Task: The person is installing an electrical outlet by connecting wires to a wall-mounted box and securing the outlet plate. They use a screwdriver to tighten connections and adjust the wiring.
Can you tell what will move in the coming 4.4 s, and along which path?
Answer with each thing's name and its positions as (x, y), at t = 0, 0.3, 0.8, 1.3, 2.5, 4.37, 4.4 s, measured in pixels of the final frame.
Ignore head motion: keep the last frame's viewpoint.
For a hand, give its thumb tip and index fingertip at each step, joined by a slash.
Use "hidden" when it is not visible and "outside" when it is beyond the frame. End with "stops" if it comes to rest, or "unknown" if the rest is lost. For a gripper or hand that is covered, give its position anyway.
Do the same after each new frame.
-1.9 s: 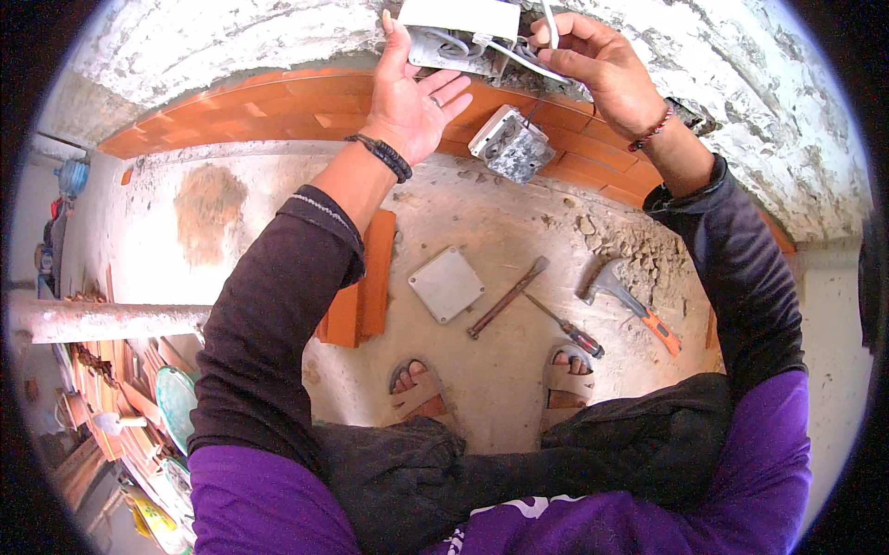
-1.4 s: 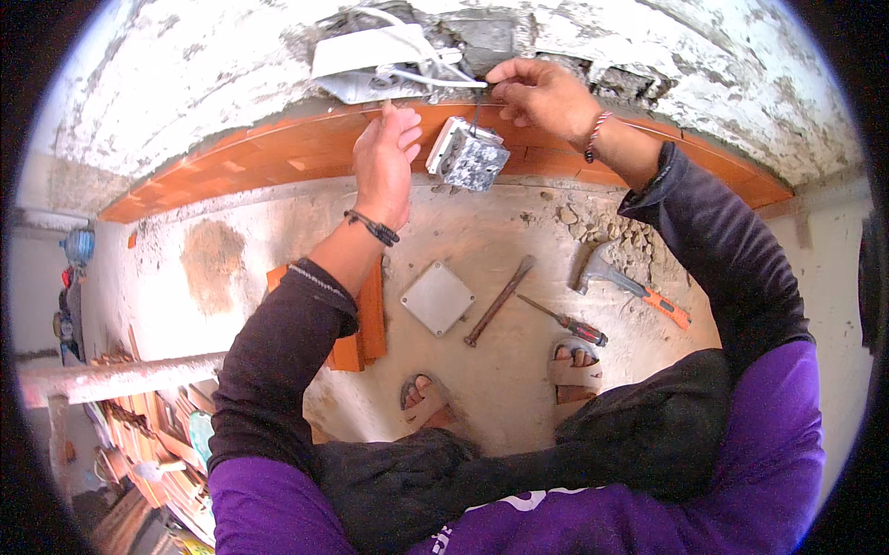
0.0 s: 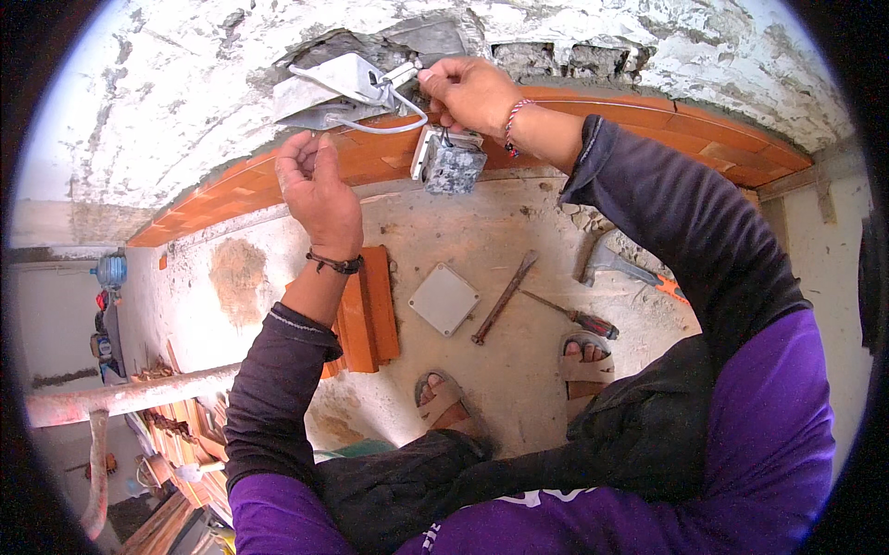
cement-stained outlet box with white plate: (449, 161) (450, 160) (450, 160) (455, 156) (483, 155) (495, 146) (495, 146)
long screwdriver with red and black handle: (574, 315) (574, 315) (574, 315) (574, 315) (574, 315) (540, 159) (526, 141)
grey cable with connector end: (396, 129) (396, 129) (405, 134) (378, 136) (361, 132) stops
left hand: (320, 144)/(312, 136) (358, 94)/(327, 68) (402, 155)/(391, 158) (366, 162)/(363, 155) (409, 64)/(423, 78) (378, 98)/(403, 71) (378, 99)/(403, 70)
right hand: (415, 84)/(422, 97) (430, 85)/(432, 87) (434, 86)/(436, 90) (435, 80)/(440, 85) (447, 80)/(448, 75) (549, 175)/(547, 170) (537, 146)/(535, 141)

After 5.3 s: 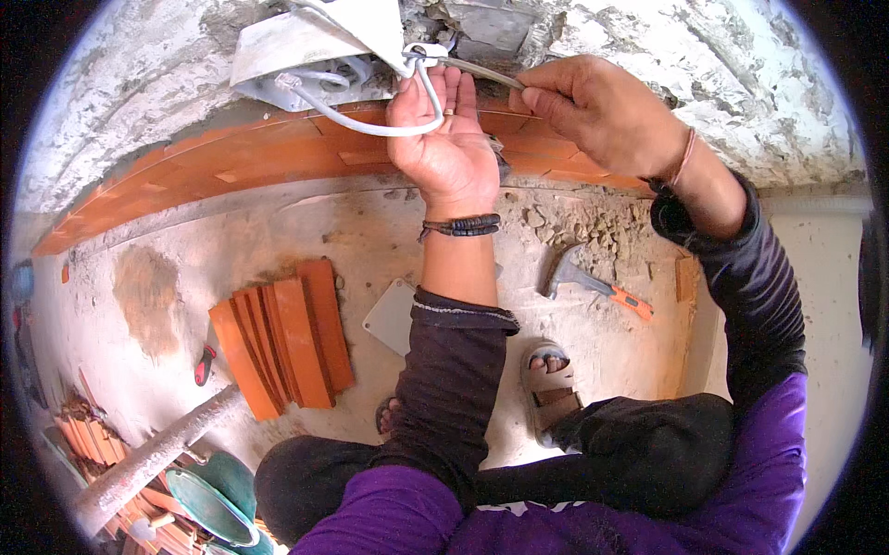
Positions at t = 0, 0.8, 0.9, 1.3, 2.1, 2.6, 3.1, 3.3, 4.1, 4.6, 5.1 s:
cement-stained outlet box with white plate: (493, 155) (493, 155) (493, 155) (493, 155) (477, 160) (467, 164) (486, 155) (482, 166) (480, 164) (479, 163) (467, 165)
long screwdriver with red and black handle: (528, 87) (531, 67) (531, 64) (536, 69) (558, 135) (532, 158) (530, 163) (528, 172) (535, 215) (586, 139) (553, 109)
short white conduit sleeve: (426, 54) (426, 47) (424, 47) (425, 48) (435, 43) (435, 46) (439, 43) stops
left hand: (394, 82)/(419, 57) (398, 79)/(421, 50) (393, 80)/(420, 52) (398, 75)/(423, 54) (442, 74)/(436, 57) (439, 81)/(433, 61) (445, 78)/(436, 57) (447, 86)/(438, 58) (461, 87)/(466, 70) (443, 70)/(461, 71) (449, 74)/(456, 73)
right hand: (528, 103)/(528, 103) (526, 94)/(528, 88) (522, 91)/(524, 82) (535, 104)/(530, 86) (471, 151)/(475, 143) (453, 74)/(452, 68) (469, 79)/(477, 80) (468, 90)/(472, 87) (476, 82)/(474, 83) (530, 146)/(518, 126) (502, 105)/(492, 88)

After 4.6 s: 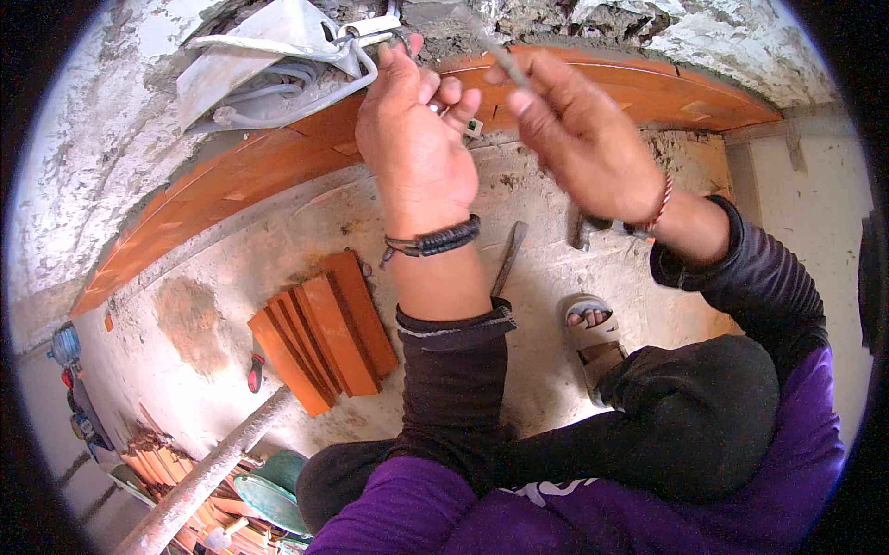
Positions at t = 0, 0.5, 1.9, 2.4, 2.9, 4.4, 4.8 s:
cement-stained outlet box with white plate: (471, 130) (464, 134) (455, 136) (452, 157) hidden (424, 190) (472, 203)
long screwdriver with red and black handle: (528, 86) (488, 60) (538, 112) (500, 94) (480, 54) (505, 96) (511, 96)
left hand: (393, 48)/(418, 42) (402, 50)/(415, 45) (400, 50)/(414, 45) (402, 61)/(415, 54) (391, 69)/(408, 71) (391, 123)/(410, 137) (424, 103)/(451, 113)
right hand: (507, 103)/(494, 84) (471, 66)/(459, 51) (464, 53)/(435, 81) (456, 67)/(449, 70) (465, 42)/(468, 58) (458, 88)/(472, 110) (480, 86)/(487, 89)

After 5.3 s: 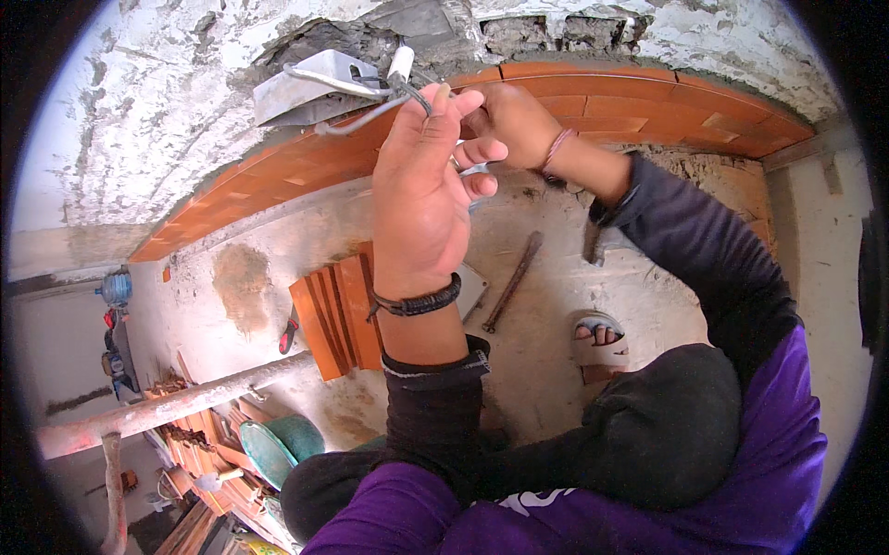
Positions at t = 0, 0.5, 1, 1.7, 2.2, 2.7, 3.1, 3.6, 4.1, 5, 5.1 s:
cement-stained outlet box with white plate: (475, 180) (469, 171) (347, 192) (347, 194) (325, 169) (334, 161) (344, 159) (353, 175) (348, 157) (435, 224) (474, 194)
long screwdriver with red and black handle: (507, 139) (508, 135) (509, 123) (543, 274) stops
grey cable with connector end: (364, 119) (364, 119) (364, 119) (364, 119) (376, 128) (438, 119) (418, 127) (400, 125) (399, 119) (490, 155) (471, 160)
white cable: (340, 85) (340, 85) (340, 85) (340, 85) (362, 98) (402, 89) (399, 106) (387, 113) (382, 113) hidden hidden
left hand: (429, 89)/(457, 92) (415, 113)/(439, 109) (345, 107)/(336, 133) (331, 94)/(324, 106) (302, 63)/(300, 79) (300, 57)/(298, 73) (304, 45)/(299, 62) (350, 47)/(333, 62) (342, 35)/(336, 43) (418, 160)/(403, 140) (449, 165)/(428, 134)
right hand: (465, 112)/(466, 118) (475, 95)/(482, 94) (472, 107)/(486, 124) (515, 193)/(512, 169) (404, 115)/(400, 107) (472, 112)/(462, 101) (462, 130)/(467, 118) (445, 116)/(431, 104) (445, 92)/(428, 87) (562, 127)/(527, 118) (522, 135)/(506, 123)

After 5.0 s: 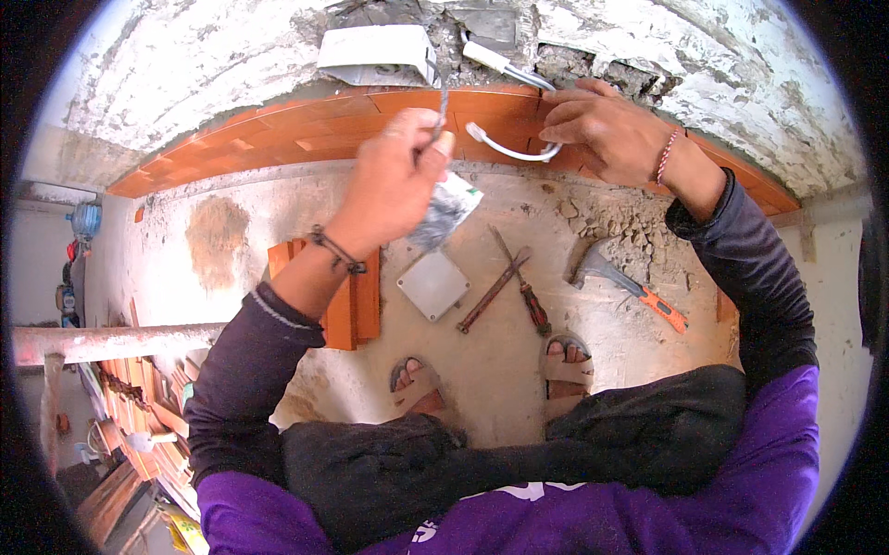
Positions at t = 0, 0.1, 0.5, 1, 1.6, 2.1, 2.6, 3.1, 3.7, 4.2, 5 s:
white plastic junction box: (376, 54) (376, 54) (376, 54) (376, 54) (394, 61) (408, 54) (386, 54) (391, 41) (393, 41) (375, 53) (409, 60)
cement-stained outlet box with white plate: (444, 211) (486, 192) (493, 197) (493, 169) (452, 160) (458, 152) (441, 163) stops
grey cable with connector end: (522, 155) (510, 153) (482, 152) (504, 135) (543, 137) stops
coiled grey wire bundle with connectors: (393, 72) (393, 72) (393, 72) (393, 72) (390, 61) (400, 49) (383, 48) (379, 48) (374, 52) (375, 102) (381, 107)
left hand: (454, 143)/(442, 123) (480, 156)/(464, 125) (490, 166)/(472, 127) (492, 158)/(473, 123) (341, 51)/(363, 52) (364, 11)/(379, 27) (353, 0)/(395, 4) (355, 4)/(389, 5) (359, 15)/(383, 23) (335, 29)/(378, 35) (387, 60)/(404, 56)
right hand: (580, 150)/(552, 136) (548, 148)/(533, 135) (502, 149)/(511, 143) (515, 148)/(502, 130) (450, 79)/(460, 58) (465, 53)/(465, 40) (433, 67)/(430, 40) (374, 73)/(397, 6) (373, 71)/(385, 53) (404, 115)/(396, 101) (421, 133)/(391, 91)

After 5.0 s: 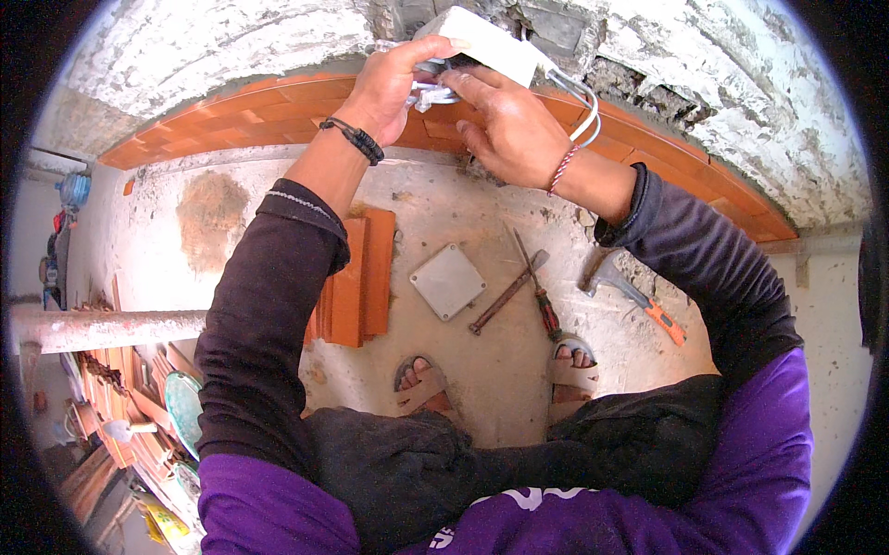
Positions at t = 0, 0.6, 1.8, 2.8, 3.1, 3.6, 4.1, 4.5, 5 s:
white plastic junction box: (476, 47) (467, 45) (508, 68) (515, 93) (521, 92) (528, 96) stops
coiled grey wire bundle with connectors: (432, 92) (434, 73) (431, 43) (424, 40) (441, 50) (467, 69) (491, 87) (500, 90) (492, 80)
left hand: (445, 44)/(459, 43) (452, 49)/(462, 48) (473, 72)/(423, 38) (471, 73)/(478, 74) (472, 76)/(481, 75) (487, 79)/(494, 78) (487, 86)/(495, 78) (490, 89)/(496, 81) (492, 94)/(496, 79)
right hand: (468, 125)/(443, 77) (491, 125)/(477, 89) (559, 66)/(553, 24) (452, 57)/(407, 3) (496, 75)/(492, 61) (504, 89)/(519, 86) (508, 69)/(503, 53) (514, 79)/(516, 68) (522, 82)/(529, 75)

